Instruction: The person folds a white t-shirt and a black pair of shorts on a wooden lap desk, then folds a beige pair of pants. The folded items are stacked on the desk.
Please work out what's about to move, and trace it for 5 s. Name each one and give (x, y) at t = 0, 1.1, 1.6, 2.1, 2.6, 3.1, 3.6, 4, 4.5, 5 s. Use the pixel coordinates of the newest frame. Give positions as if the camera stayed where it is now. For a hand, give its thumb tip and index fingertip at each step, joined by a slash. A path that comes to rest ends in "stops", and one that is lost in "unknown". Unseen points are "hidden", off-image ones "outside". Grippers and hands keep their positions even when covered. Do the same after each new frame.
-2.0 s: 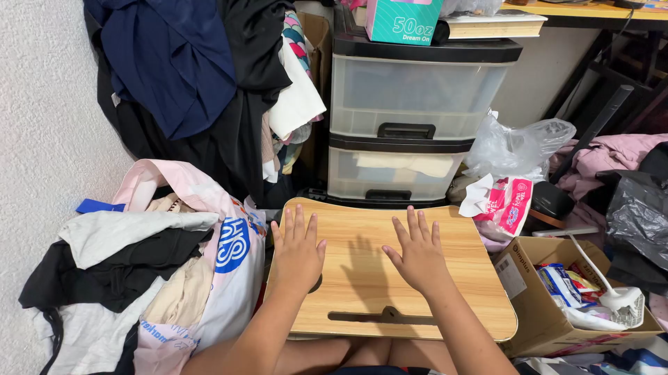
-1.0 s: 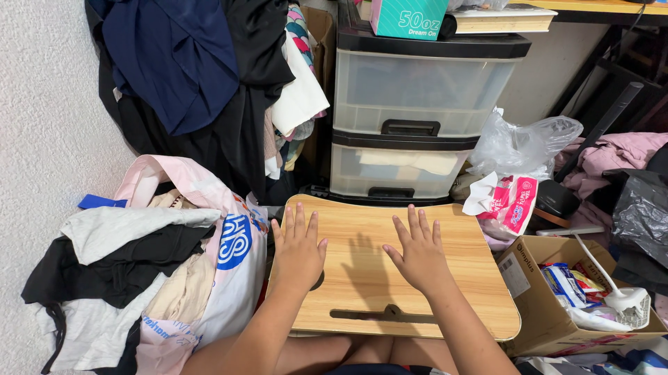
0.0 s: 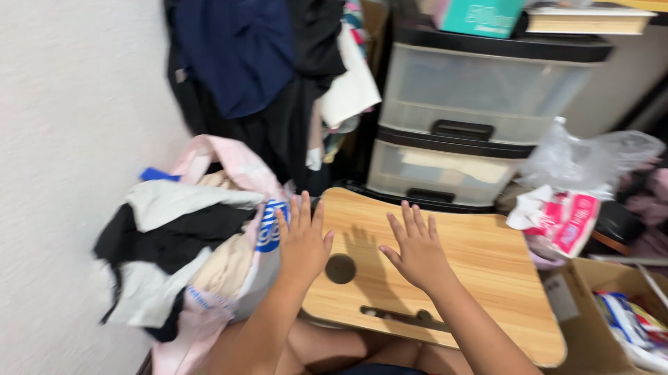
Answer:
white t-shirt with black panel: (151, 279) (143, 222) (352, 273) (420, 276) (470, 270) (470, 270) (448, 265) (489, 268) (494, 271) (491, 274)
black garment with thin straps: (172, 237) (184, 242) (387, 218) (475, 267) (436, 253) (356, 178) (339, 221) stops
left hand: (332, 233)/(319, 202) (216, 250)/(149, 244) (351, 246)/(348, 205) (386, 283)/(380, 256) (406, 255)/(412, 259) (345, 209)/(336, 171) (378, 256)/(378, 228) (403, 270)/(405, 267) (423, 263)/(419, 270) (449, 266)/(429, 259)
right hand: (382, 247)/(391, 213) (220, 216)/(192, 191) (432, 224)/(429, 203) (522, 291)/(521, 271) (436, 292)/(423, 256) (460, 261)/(464, 247) (516, 280)/(537, 287) (415, 267)/(438, 253) (440, 262)/(437, 268) (543, 257)/(513, 259)

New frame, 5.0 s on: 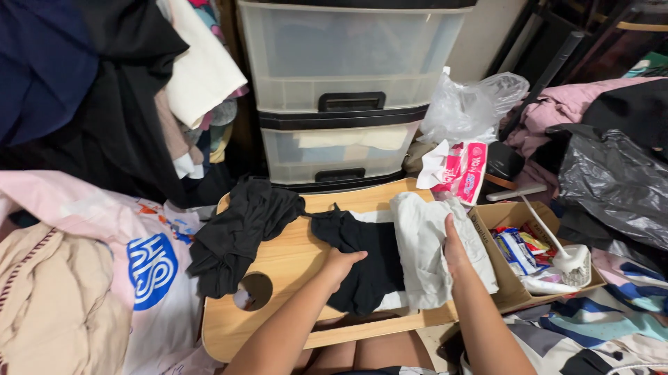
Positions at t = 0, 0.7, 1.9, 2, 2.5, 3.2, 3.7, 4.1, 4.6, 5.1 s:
white t-shirt with black panel: (405, 255) (415, 254) (355, 260) (358, 263) (360, 268) (341, 265) (337, 269) (337, 264) (366, 260) (392, 269)
left hand: (366, 252)/(347, 245) (371, 257)/(357, 249) (340, 267)/(340, 254) (345, 259)/(347, 258) (316, 233)/(333, 245) (333, 250)/(336, 208) (345, 244)/(316, 221) (330, 221)/(330, 194) (382, 294)/(368, 256) (390, 297)/(367, 264)
right hand: (451, 217)/(426, 223) (449, 241)/(448, 233) (516, 240)/(517, 232) (520, 243)/(524, 235) (429, 240)/(427, 216) (400, 273)/(409, 250) (406, 265)/(419, 255) (413, 259)/(409, 257) (466, 246)/(462, 244) (483, 250)/(478, 248)

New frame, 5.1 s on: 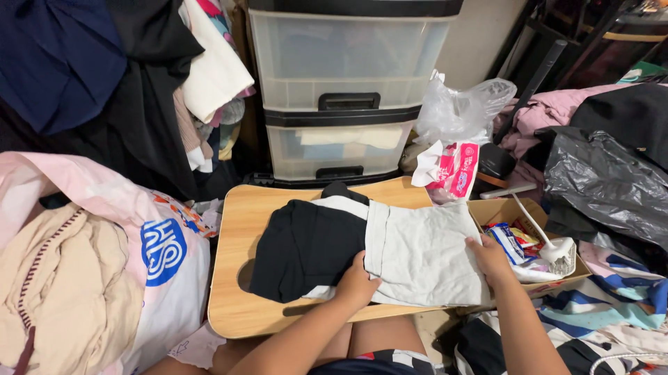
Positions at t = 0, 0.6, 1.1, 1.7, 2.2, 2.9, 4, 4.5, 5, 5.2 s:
white t-shirt with black panel: (381, 252) (383, 252) (385, 248) (349, 239) (301, 240) (261, 252) (413, 218) (424, 219) (412, 225) (412, 225)
black garment with thin straps: (340, 192) (340, 192) (340, 192) (340, 192) (340, 192) (340, 192) (340, 192) (344, 221) (313, 268) (302, 282)
left hand: (380, 279)/(359, 251) (379, 277)/(368, 256) (382, 271)/(385, 255) (301, 208)/(323, 216) (266, 229)/(253, 205) (268, 234)/(265, 224) (367, 228)/(359, 205) (320, 243)/(304, 215) (303, 270)/(300, 270) (287, 271)/(282, 262)
right hand: (468, 240)/(465, 238) (463, 241)/(461, 241) (463, 241)/(460, 240) (370, 225)/(358, 206) (347, 236)/(354, 234) (287, 246)/(272, 236) (449, 218)/(454, 203) (373, 260)/(387, 222) (318, 263)/(339, 242) (315, 271)/(317, 262)

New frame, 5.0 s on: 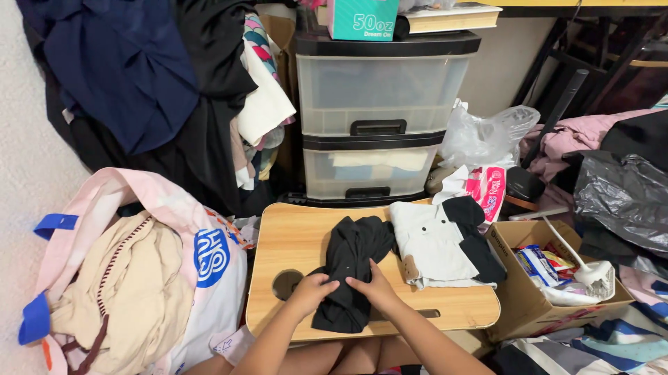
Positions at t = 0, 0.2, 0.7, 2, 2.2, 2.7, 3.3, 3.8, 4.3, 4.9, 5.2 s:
black garment with thin straps: (351, 271) (343, 281) (324, 266) (362, 285) (360, 285) (326, 260) (274, 261) (277, 249) (317, 171) (347, 234) (346, 225)
left hand: (336, 285)/(333, 286) (321, 284)/(316, 277) (300, 275)/(302, 258) (339, 294)/(322, 277) (332, 288)/(316, 272) (358, 317)/(338, 279) (247, 275)/(252, 260) (217, 245)/(217, 238) (237, 199)/(239, 193) (290, 283)/(295, 262) (274, 261)/(274, 257)
right hand: (350, 279)/(370, 261) (348, 286)/(349, 278) (339, 293)/(338, 284) (397, 284)/(392, 281) (397, 291)/(393, 286) (362, 288)/(350, 300) (336, 287)/(336, 276) (381, 230)/(382, 227) (457, 143)/(452, 123) (445, 289)/(434, 275) (446, 264)/(442, 251)

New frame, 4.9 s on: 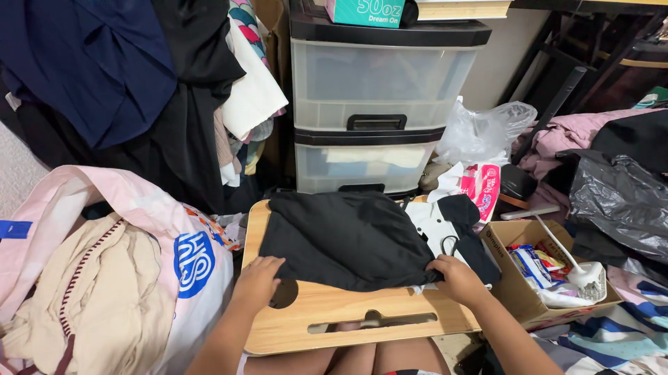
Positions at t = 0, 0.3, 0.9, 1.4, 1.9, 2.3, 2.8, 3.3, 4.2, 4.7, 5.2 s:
black garment with thin straps: (347, 240) (345, 229) (334, 235) (334, 273) (350, 277) (346, 277) (350, 261) (348, 262) (354, 259) (337, 264) (339, 259)
left hand: (278, 282)/(283, 260) (260, 260)/(260, 255) (152, 194)/(147, 193) (250, 209)/(243, 197) (283, 336)/(285, 296) (268, 347)/(272, 315) (243, 291)/(249, 285) (263, 244)/(257, 242) (306, 271)/(323, 254) (268, 232)/(279, 226) (240, 245)/(251, 238)
right hand: (440, 284)/(429, 270) (441, 258)/(438, 245) (496, 199)/(497, 175) (421, 206)/(425, 199) (430, 372)/(418, 336) (438, 355)/(421, 337) (445, 287)/(436, 277) (433, 223)/(424, 230) (428, 248)/(421, 241) (388, 254)/(374, 222) (429, 249)/(430, 243)

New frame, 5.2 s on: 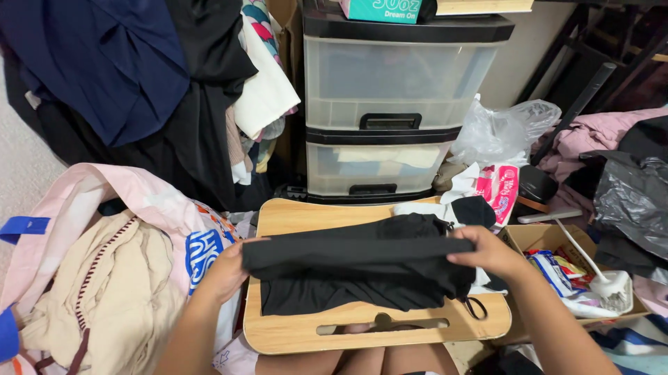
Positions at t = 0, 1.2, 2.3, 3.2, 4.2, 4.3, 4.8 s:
black garment with thin straps: (357, 266) (355, 285) (344, 269) (346, 269) (317, 259) (314, 262) (321, 260)
left hand: (258, 247)/(269, 241) (275, 292)/(265, 275) (325, 290)/(315, 256) (374, 320)/(385, 293) (327, 280)/(323, 281) (337, 279)/(335, 285) (348, 306)/(351, 305)
right hand: (450, 260)/(452, 253) (423, 232)/(424, 220) (419, 253)/(436, 240) (434, 246)/(437, 237) (366, 234)/(371, 232) (365, 238)/(383, 226) (372, 255)/(375, 251)

